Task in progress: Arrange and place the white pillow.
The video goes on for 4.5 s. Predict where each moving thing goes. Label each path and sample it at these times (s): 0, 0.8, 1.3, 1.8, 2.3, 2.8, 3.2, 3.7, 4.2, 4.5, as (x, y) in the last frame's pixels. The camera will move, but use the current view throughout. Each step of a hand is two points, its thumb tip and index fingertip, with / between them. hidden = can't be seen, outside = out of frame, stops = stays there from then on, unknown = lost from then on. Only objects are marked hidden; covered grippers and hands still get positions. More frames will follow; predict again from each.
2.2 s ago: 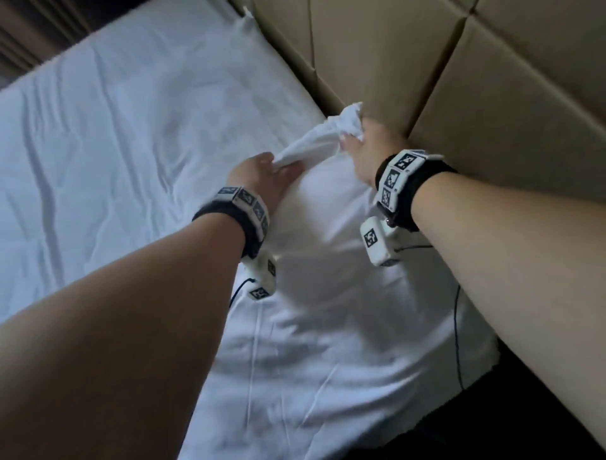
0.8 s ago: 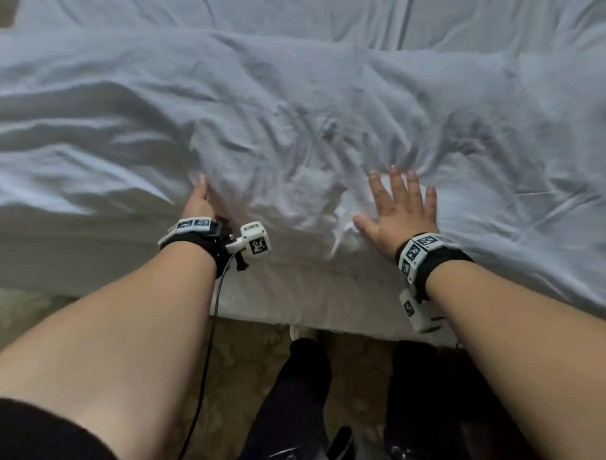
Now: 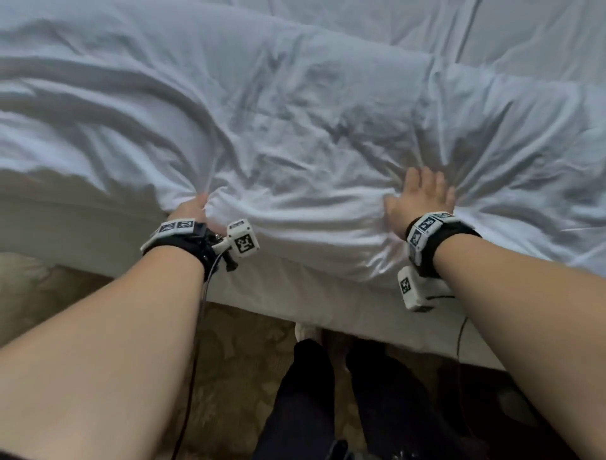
white folded duvet: (331, 152) (175, 107) (109, 91) (122, 89) (21, 57) (39, 47) (74, 57) (102, 89) (133, 104) (151, 112)
left hand: (208, 195)/(216, 200) (16, 145)/(35, 162) outside outside outside outside (15, 41)/(20, 23) (31, 37)/(28, 12) (76, 40)/(74, 22) (128, 109)/(136, 89)
right hand: (391, 197)/(412, 172) (187, 151)/(213, 126) (59, 132)/(90, 124) (91, 80)/(115, 53) outside outside (28, 43)/(55, 22) (79, 50)/(109, 35) (145, 63)/(181, 54) (145, 99)/(173, 82)

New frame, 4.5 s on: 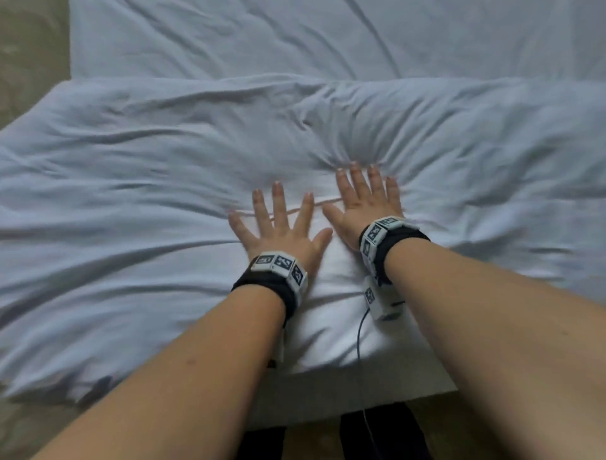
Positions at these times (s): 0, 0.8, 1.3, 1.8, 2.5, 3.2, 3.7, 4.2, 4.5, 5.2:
white folded duvet: (341, 218) (433, 210) (412, 198) (424, 199) (574, 195) outside outside outside outside outside
left hand: (330, 227)/(311, 195) (451, 156)/(432, 118) (405, 142)/(382, 118) (412, 138)/(385, 116) outside/(569, 120) outside/(576, 115) outside outside outside outside
right hand: (326, 204)/(340, 171) (446, 163)/(447, 123) (437, 137)/(447, 116) (437, 141)/(439, 120) (591, 151)/(600, 128) outside outside outside outside outside

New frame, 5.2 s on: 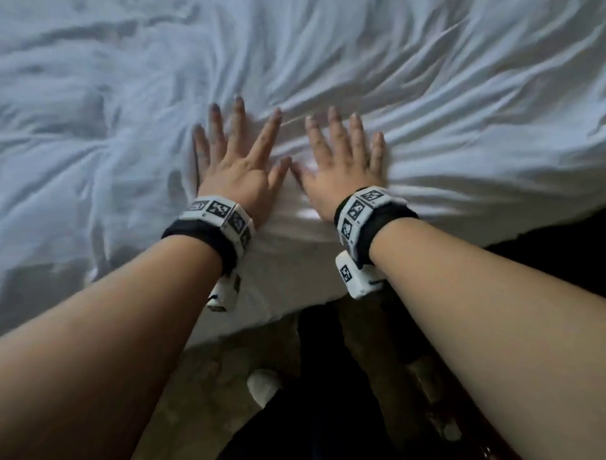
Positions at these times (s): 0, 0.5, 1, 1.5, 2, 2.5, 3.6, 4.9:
white folded duvet: (284, 104) (251, 180) (388, 136) (341, 103) (44, 171) outside outside outside
left hand: (284, 157)/(272, 110) (261, 242)/(231, 201) (431, 180)/(417, 140) (407, 151)/(406, 113) (31, 234)/(9, 205) outside outside outside
right hand: (293, 164)/(311, 118) (308, 219)/(319, 176) (519, 163)/(545, 129) (512, 128)/(542, 82) (37, 227)/(50, 177) outside outside outside

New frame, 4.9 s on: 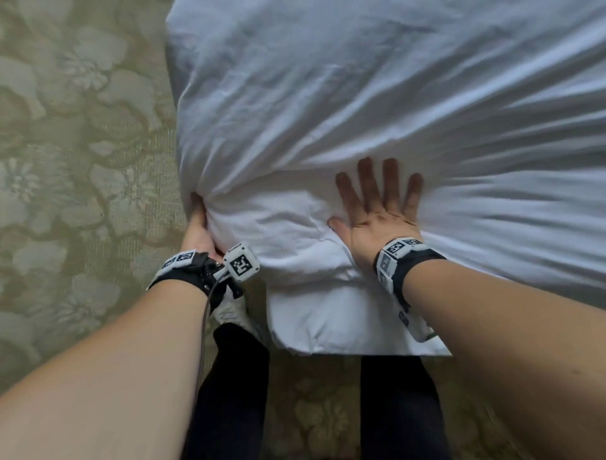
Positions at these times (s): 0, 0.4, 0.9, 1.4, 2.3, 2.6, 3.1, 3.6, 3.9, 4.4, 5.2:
white folded duvet: (417, 133) (469, 102) hidden hidden outside outside outside outside outside outside outside
left hand: (201, 187)/(237, 204) (165, 180)/(185, 184) unknown

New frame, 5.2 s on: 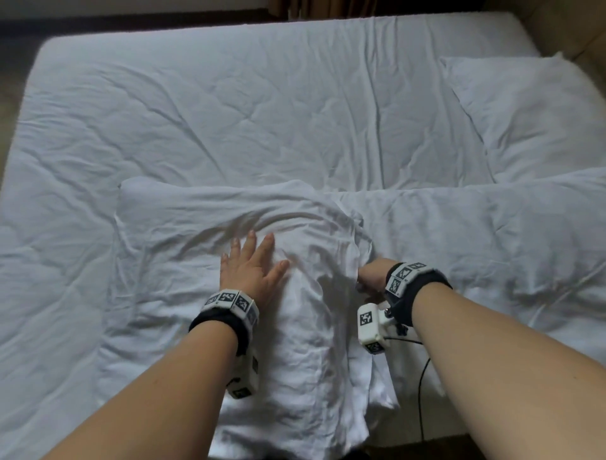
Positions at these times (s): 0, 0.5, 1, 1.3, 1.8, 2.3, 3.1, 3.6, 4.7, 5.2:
white folded duvet: (331, 294) (312, 316) (296, 332) (340, 319) (395, 307) (356, 290) (298, 269) (300, 267) (303, 274) (311, 266)
left hand: (285, 261)/(271, 233) (239, 402)/(191, 456) (292, 380)/(308, 384) (345, 363)/(353, 360) (389, 364)/(392, 405) (267, 255)/(234, 232) (265, 239)/(204, 228) (265, 236)/(207, 229) (247, 217)/(209, 199) (262, 203)/(229, 197)
right hand: (358, 281)/(357, 287) (349, 279)/(362, 295) (295, 306)/(292, 315) (341, 288)/(346, 285) (423, 291)/(428, 272) (327, 243)/(341, 204) (322, 251)/(342, 231) (313, 242)/(336, 226) (317, 214)/(333, 197) (330, 205)/(348, 185)

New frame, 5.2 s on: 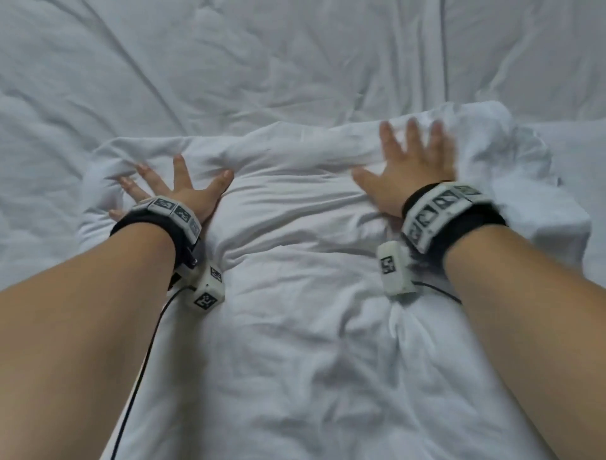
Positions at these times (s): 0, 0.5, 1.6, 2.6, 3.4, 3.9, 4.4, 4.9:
white folded duvet: (327, 275) (321, 298) (370, 417) (441, 351) (471, 292) (504, 293) outside outside
left hand: (236, 171)/(184, 159) (227, 165)/(174, 148) outside/(229, 437) (444, 406)/(388, 347) (477, 308)/(438, 245) (473, 289)/(433, 241) outside outside
right hand: (360, 169)/(390, 129) (383, 173)/(418, 145) outside/(288, 452) (451, 384)/(461, 343) (438, 364)/(447, 320) (495, 393)/(480, 339) outside outside

